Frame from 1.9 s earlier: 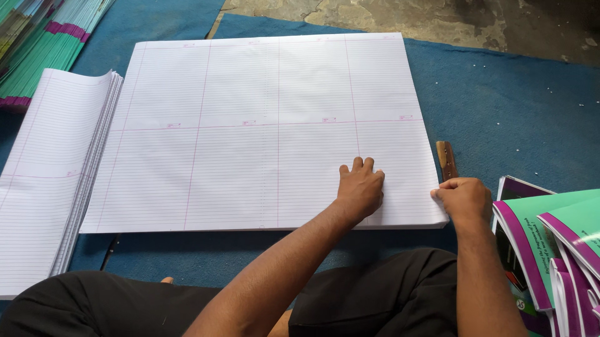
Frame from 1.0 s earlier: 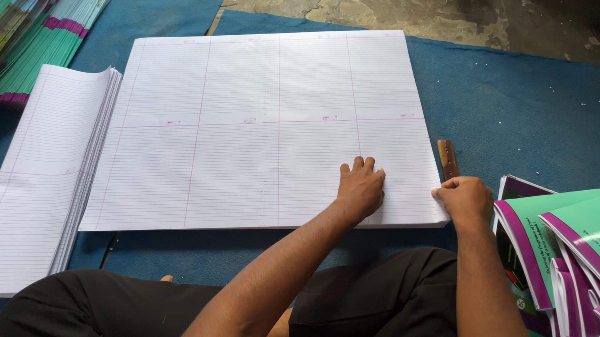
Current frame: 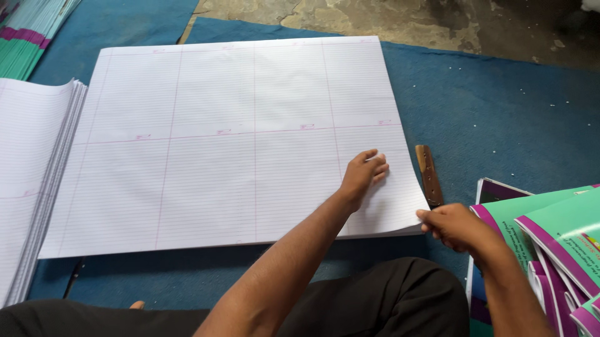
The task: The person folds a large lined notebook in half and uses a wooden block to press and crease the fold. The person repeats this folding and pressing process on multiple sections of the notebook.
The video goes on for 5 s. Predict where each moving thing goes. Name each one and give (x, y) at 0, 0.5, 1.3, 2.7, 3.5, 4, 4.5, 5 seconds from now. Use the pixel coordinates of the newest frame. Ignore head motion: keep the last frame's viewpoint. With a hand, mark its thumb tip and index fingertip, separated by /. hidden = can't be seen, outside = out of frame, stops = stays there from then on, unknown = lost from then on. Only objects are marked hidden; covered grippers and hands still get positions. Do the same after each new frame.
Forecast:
left hand: (382, 155)/(376, 153) (351, 113)/(350, 123) (369, 93)/(357, 96) (388, 111)/(376, 104) (376, 119)/(372, 95) (390, 113)/(378, 104) (385, 115)/(378, 105) (382, 115)/(381, 107)
right hand: (420, 214)/(429, 234) (389, 225)/(408, 230) (401, 224)/(418, 229) (401, 227)/(415, 230) stops

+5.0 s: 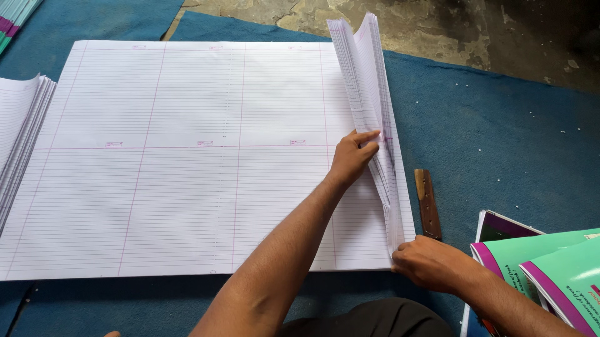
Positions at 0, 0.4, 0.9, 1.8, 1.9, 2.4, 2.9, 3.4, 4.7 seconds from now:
bunch of large lined paper sheets: (232, 152) (232, 152) (232, 153) (233, 150) (233, 150) (233, 154) (227, 158) (266, 153) (148, 161)
left hand: (380, 144)/(380, 133) (386, 145)/(379, 135) (374, 143)/(370, 148) (387, 139)/(366, 110) (387, 140)/(367, 114) (384, 142)/(379, 147) (335, 156)/(332, 161) (244, 158)/(243, 160) (60, 171)/(44, 171)
right hand: (394, 271)/(407, 271) (394, 271)/(407, 272) (395, 274)/(417, 272) (403, 148)/(402, 155) (403, 159)/(398, 170) (396, 170)/(403, 177) (332, 164)/(338, 177) (286, 168)/(305, 142) (196, 166)/(216, 135)

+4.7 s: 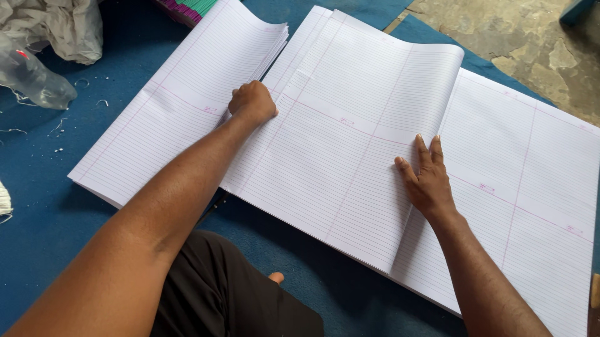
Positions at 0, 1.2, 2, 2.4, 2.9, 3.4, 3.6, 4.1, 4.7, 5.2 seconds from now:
bunch of large lined paper sheets: (352, 136) (338, 128) (335, 128) (338, 126) (336, 123) (336, 127) stops
brown wooden block: (595, 300) (595, 300) (595, 300) (595, 300) (595, 300) (595, 300) (595, 300) (595, 300) (579, 316) (582, 245)
left hand: (276, 112)/(265, 106) (244, 100)/(246, 100) (247, 95)/(248, 97) (303, 129)/(306, 115) (359, 173)/(369, 140) (358, 174)/(368, 145) (358, 175)/(368, 145) (358, 176)/(366, 143) (358, 177)/(369, 139) (360, 176)/(370, 139)
right hand: (398, 160)/(420, 139) (396, 146)/(419, 129) (384, 151)/(407, 134) (386, 151)/(408, 135) (386, 151)/(409, 134) (427, 185)/(437, 172) (459, 215)/(470, 201) (551, 262)/(544, 252) (579, 315)/outside (586, 269)/(587, 262)

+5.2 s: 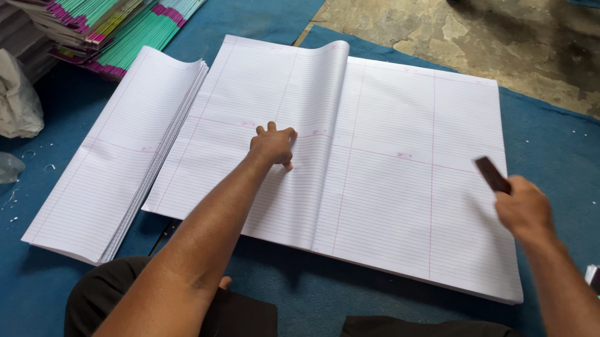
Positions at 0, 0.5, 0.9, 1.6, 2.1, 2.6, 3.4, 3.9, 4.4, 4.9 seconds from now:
brown wooden block: (495, 179) (343, 158) (306, 184) (319, 142) (332, 101) (342, 69) (349, 60) (341, 82) (329, 115) (318, 168)
right hand: (501, 198)/(504, 192) (361, 167)/(349, 148) (330, 190)/(309, 180) (338, 153)/(324, 141) (348, 114)/(339, 98) (356, 82)/(351, 65) (358, 76)/(359, 55) (351, 97)/(347, 78) (341, 125)/(334, 108) (337, 177)/(321, 164)

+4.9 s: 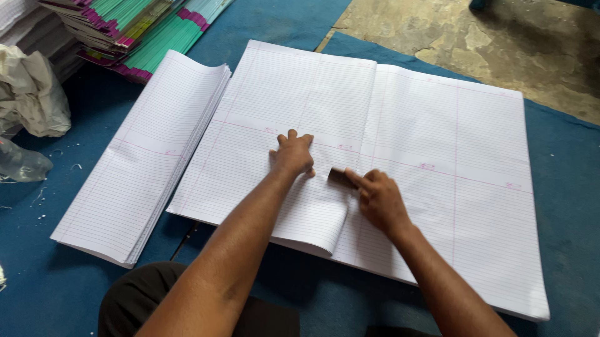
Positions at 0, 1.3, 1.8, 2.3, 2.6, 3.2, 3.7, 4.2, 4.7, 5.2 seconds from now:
bunch of large lined paper sheets: (288, 140) (284, 139) (285, 140) (287, 138) (290, 136) (290, 135) (321, 145) (346, 154) (330, 150) (320, 150)
brown wooden block: (345, 180) (359, 224) (459, 189) (474, 203) stops
left hand: (313, 174)/(312, 138) (310, 176)/(310, 140) (312, 177)/(310, 141) (313, 177)/(310, 142) (318, 174)/(307, 143) (318, 165)/(306, 140) (283, 143)/(269, 134) (259, 147)/(258, 144) stops
right hand: (361, 188)/(346, 175) (374, 238)/(360, 216) (455, 205)/(468, 188) (424, 182)/(432, 170) (371, 163)/(382, 157) (357, 148)/(360, 159) (390, 159)/(391, 169) (419, 163)/(419, 172) (354, 160)/(362, 153) (328, 173)/(350, 140)

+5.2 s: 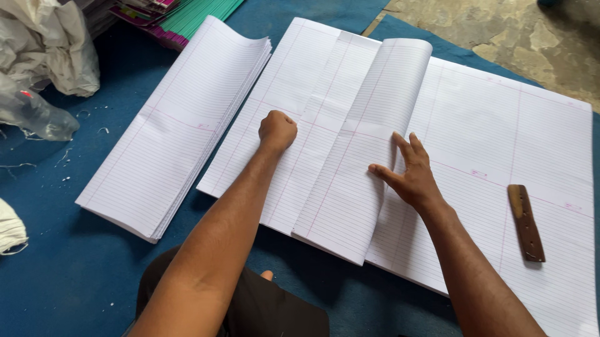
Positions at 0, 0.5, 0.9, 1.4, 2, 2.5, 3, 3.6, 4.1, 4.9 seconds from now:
bunch of large lined paper sheets: (361, 142) (345, 136) stops
brown wooden block: (526, 223) (526, 223) (526, 223) (526, 223) (526, 223) (526, 223) (526, 223) (526, 223) (515, 226) (374, 148)
left hand: (294, 127)/(294, 128) (304, 129)/(297, 127) (301, 134)/(296, 129) (297, 132)/(296, 127) (298, 131)/(296, 130) (306, 130)/(309, 130) (324, 168)/(323, 134) (327, 166)/(332, 122) (322, 167)/(339, 120) (327, 166)/(336, 115)
right hand: (369, 169)/(396, 137) (341, 157)/(367, 127) (332, 157)/(359, 127) (327, 159)/(353, 128) (325, 160)/(353, 131) (324, 158)/(352, 131) (345, 163)/(360, 138) (459, 186)/(467, 173) (509, 235)/(520, 231) (382, 164)/(376, 141)

